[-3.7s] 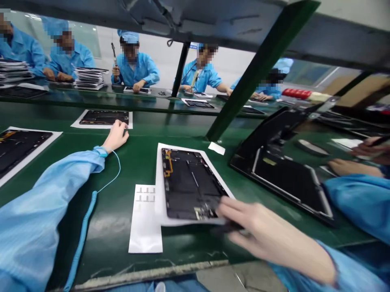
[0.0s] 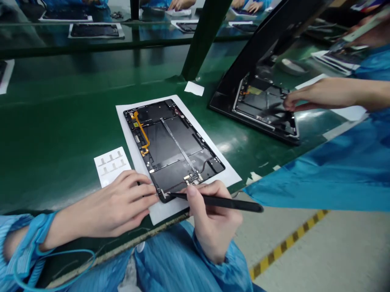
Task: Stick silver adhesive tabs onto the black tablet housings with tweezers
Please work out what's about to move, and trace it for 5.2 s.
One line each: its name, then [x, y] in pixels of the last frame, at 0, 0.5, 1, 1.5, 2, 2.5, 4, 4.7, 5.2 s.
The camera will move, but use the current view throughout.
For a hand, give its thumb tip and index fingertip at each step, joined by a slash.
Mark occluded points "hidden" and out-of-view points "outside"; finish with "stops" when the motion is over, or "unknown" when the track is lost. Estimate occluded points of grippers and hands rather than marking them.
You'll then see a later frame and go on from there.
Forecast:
black tweezers: [216, 202] [215, 207] [214, 206] [214, 206] [214, 209] [207, 202] [206, 198] [211, 212] [210, 210]
left hand: [146, 206]/[161, 200] [146, 209]/[160, 204] [146, 207]/[161, 203] [145, 210]/[159, 206] [145, 208]/[164, 200] [145, 207]/[163, 202] [140, 200]/[162, 197] stops
right hand: [190, 184]/[192, 196] [185, 189]/[190, 202] [184, 189]/[189, 202] [183, 188]/[187, 201] [184, 191]/[188, 201] [178, 188]/[181, 199] [180, 186]/[184, 201] [179, 195]/[183, 206] [178, 197]/[182, 207]

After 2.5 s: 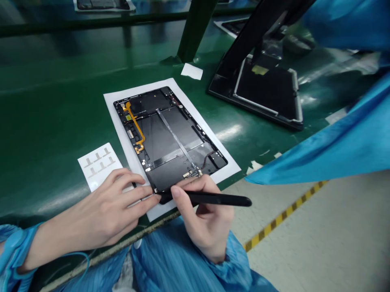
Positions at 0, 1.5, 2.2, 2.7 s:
black tweezers: [207, 199] [206, 193] [211, 210] [210, 207]
left hand: [139, 206]/[159, 199] [134, 198]/[157, 194] stops
right hand: [175, 184]/[179, 196] [176, 182]/[182, 198] [176, 192]/[180, 205] [174, 194]/[179, 205]

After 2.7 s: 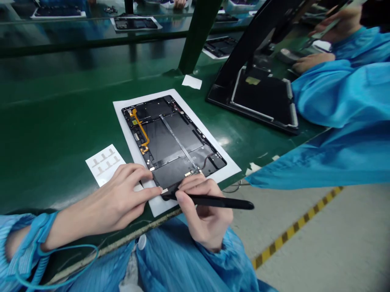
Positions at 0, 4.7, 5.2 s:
black tablet housing on white sheet: [171, 144] outside hidden
black tweezers: [210, 200] hidden [138, 122]
white backing sheet of silver tabs: [107, 170] [107, 170] [111, 179]
left hand: [142, 195]/[162, 191] [55, 72]/[47, 62] [118, 170]/[124, 151]

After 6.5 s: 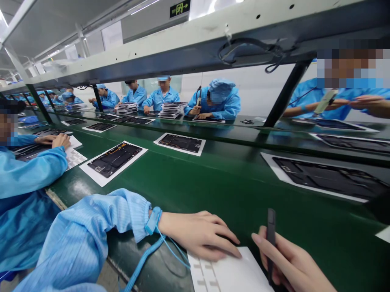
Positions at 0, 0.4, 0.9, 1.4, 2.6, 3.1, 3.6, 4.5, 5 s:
black tablet housing on white sheet: [326, 177] [326, 177] [326, 177] [326, 177] [284, 171] [259, 168] outside outside outside
black tweezers: [271, 243] [270, 244] [270, 244] [273, 236] hidden [267, 157] hidden hidden [298, 249]
white backing sheet of silver tabs: [227, 274] [227, 275] [228, 276] [222, 275] [228, 270] [234, 277] [211, 271] [218, 281] [211, 275]
left hand: [226, 259]/[238, 254] [225, 259]/[238, 255] [226, 259]/[239, 255] [227, 258]/[242, 260] [228, 262]/[239, 256] [227, 258]/[240, 256] [219, 253]/[225, 249] [222, 253]/[234, 254] [201, 253]/[184, 262]
right hand: [249, 232]/[255, 252] [248, 234]/[255, 254] [247, 233]/[254, 253] [250, 221]/[262, 246] [236, 163]/[242, 162] [262, 168]/[269, 171] outside outside [268, 221]/[265, 252]

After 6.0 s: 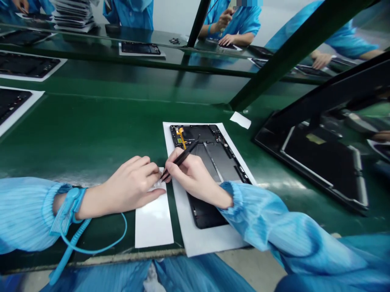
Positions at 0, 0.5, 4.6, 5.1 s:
black tweezers: [180, 159] [178, 158] [276, 261] [265, 260]
small silver adhesive tab: [160, 181] [161, 182] [196, 215] [195, 224]
left hand: [164, 186]/[157, 179] [165, 185]/[156, 180] [191, 246]/[184, 231] [192, 239]/[194, 234]
right hand: [164, 161]/[169, 168] [165, 161]/[169, 169] [226, 230]/[231, 229] [233, 230]/[233, 240]

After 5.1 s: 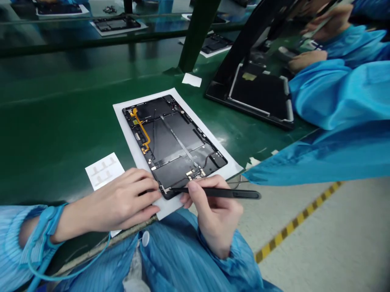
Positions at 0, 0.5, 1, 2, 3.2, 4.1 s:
black tweezers: [214, 193] [214, 195] [215, 195] [208, 189] stops
left hand: [158, 203]/[163, 198] [159, 204]/[164, 197] [159, 205]/[163, 197] [159, 203]/[167, 198] [151, 193]/[163, 190] [151, 193]/[163, 190]
right hand: [190, 180]/[191, 189] [187, 181]/[188, 189] [189, 181]/[188, 189] [179, 182]/[180, 186] [182, 180]/[186, 191] [178, 186]/[182, 189]

